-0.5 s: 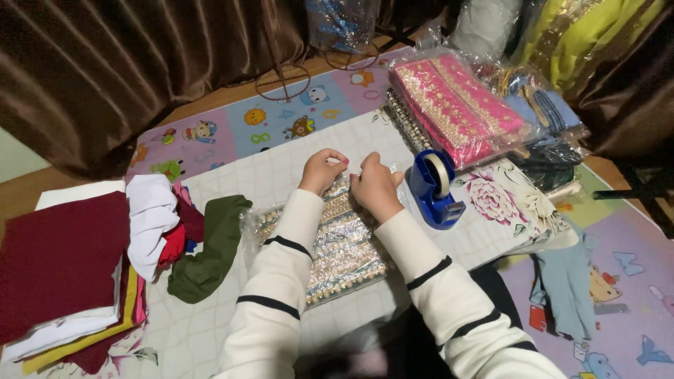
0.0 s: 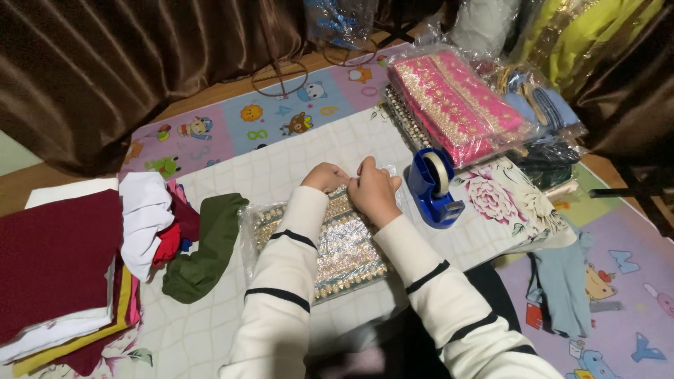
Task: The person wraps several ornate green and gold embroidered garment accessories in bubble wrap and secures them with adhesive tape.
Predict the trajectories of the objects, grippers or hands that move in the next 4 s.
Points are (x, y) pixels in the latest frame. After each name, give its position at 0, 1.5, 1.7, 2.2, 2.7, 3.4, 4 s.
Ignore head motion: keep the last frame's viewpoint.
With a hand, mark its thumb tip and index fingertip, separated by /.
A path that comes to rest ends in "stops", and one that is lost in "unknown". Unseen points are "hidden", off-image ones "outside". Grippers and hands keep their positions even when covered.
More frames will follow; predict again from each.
strip of clear adhesive tape: hidden hidden hidden (445, 207) (452, 222) (442, 208) (257, 192)
left hand: (349, 186)/(345, 184) (442, 202)/(437, 194) (443, 217)/(437, 215) (437, 198)/(446, 207) (450, 206)/(443, 213) (443, 195)/(441, 189) (255, 179)/(252, 173)
right hand: (353, 179)/(360, 174) (436, 192)/(436, 193) (432, 194)/(434, 195) (450, 214)/(450, 216) (459, 230)/(460, 234) (440, 221)/(439, 216) (263, 206)/(265, 203)

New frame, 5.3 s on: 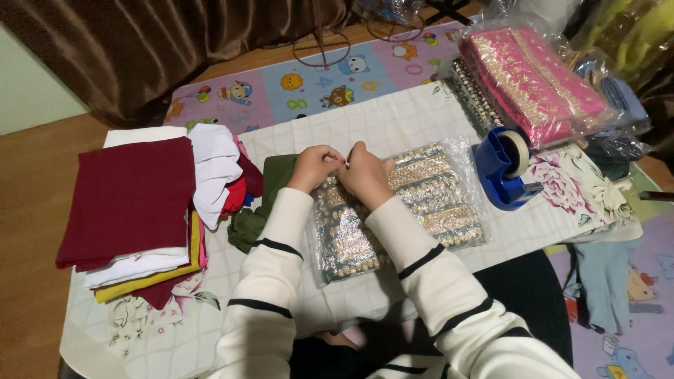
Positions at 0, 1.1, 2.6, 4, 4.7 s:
green and gold embroidered fabric in clear wrap: (400, 211) (400, 211) (381, 195) (574, 97) (577, 80)
left hand: (338, 166)/(340, 160) (338, 177)/(334, 177) (326, 191)/(306, 190) (513, 74)/(463, 63) (567, 21)/(489, 33)
right hand: (340, 163)/(351, 161) (349, 172)/(353, 167) (414, 161)/(424, 169) (660, 133)/(642, 132) (644, 105)/(645, 109)

